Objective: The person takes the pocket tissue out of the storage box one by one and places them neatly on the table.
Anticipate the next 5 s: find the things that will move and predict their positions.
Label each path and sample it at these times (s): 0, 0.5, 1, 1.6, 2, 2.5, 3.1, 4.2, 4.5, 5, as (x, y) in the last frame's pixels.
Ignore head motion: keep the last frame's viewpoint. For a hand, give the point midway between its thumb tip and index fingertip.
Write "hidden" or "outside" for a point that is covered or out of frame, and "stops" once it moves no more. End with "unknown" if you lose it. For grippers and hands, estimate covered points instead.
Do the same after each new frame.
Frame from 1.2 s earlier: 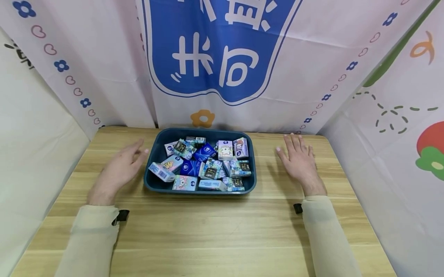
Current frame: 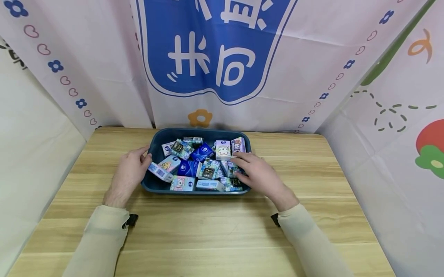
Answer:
blue-green floral tissue pack: (234, 167) (235, 165) (241, 154) (260, 144) (263, 145) (258, 141) (257, 139) stops
left hand: (144, 150) (144, 151) (144, 151) (144, 151) (144, 150) (144, 151) (144, 151) (135, 149) stops
right hand: (226, 166) (224, 169) (231, 156) (251, 144) (254, 143) (249, 140) (247, 138) (228, 143) (220, 149) (203, 166)

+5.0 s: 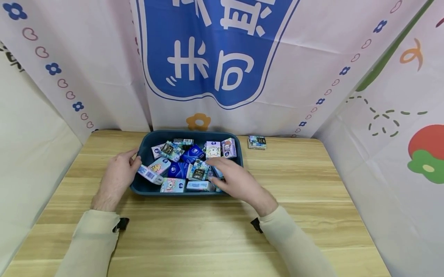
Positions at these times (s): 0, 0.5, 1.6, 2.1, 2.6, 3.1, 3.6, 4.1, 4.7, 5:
light blue cartoon tissue pack: (201, 186) (201, 186) (209, 178) (224, 166) (241, 153) (256, 148) (260, 153) (260, 154) stops
right hand: (201, 170) (193, 181) (206, 174) (221, 160) (240, 149) (255, 144) (259, 148) (258, 150) (258, 151) (254, 151)

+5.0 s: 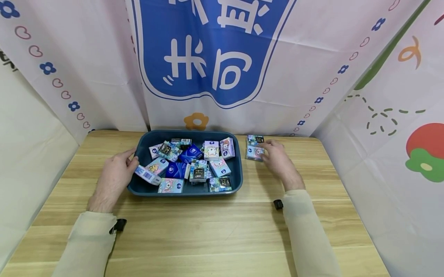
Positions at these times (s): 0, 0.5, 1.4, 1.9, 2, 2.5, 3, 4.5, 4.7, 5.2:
blue-green floral tissue pack: (198, 171) (198, 171) (198, 171) (198, 171) (198, 171) (198, 171) (196, 171) (210, 170) (215, 169) (235, 162)
right hand: (252, 150) (244, 159) (232, 153) (214, 163) (210, 164) (190, 177) (185, 182) (207, 171) (212, 170) (235, 161)

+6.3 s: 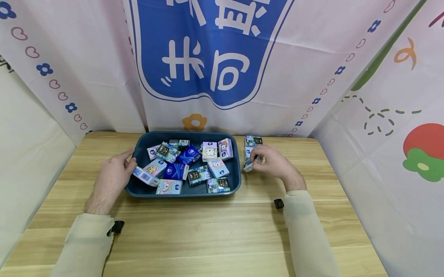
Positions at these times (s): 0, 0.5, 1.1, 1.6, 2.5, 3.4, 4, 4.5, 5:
right hand: (248, 163) (247, 169) (247, 172) (248, 172) (250, 170) (241, 159) (223, 163) (209, 170) (200, 164)

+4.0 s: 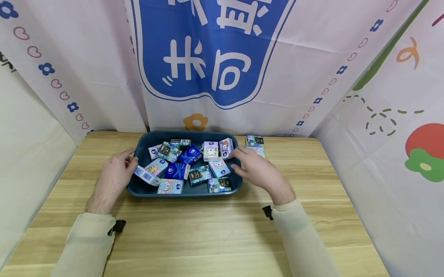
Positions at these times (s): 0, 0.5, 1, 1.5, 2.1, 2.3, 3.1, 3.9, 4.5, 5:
lilac cartoon tissue pack: (211, 151) (211, 151) (211, 151) (209, 148) (209, 149) (211, 151) (214, 153) (220, 154) (233, 157) (246, 161)
right hand: (225, 162) (210, 169) (201, 163) (195, 159) (197, 158) (203, 160) (210, 157) (216, 156) (231, 158) (242, 162)

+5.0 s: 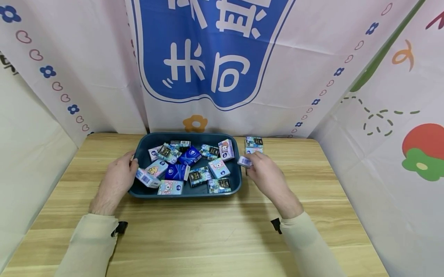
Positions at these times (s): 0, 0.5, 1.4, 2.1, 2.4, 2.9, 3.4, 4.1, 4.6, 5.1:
lilac cartoon tissue pack: (246, 162) (252, 168) (255, 179) (254, 182) (254, 182) (254, 182) (258, 181) stops
right hand: (242, 163) (250, 169) (252, 179) (252, 184) (249, 186) (250, 185) (243, 178) (218, 171) (202, 173) (190, 176)

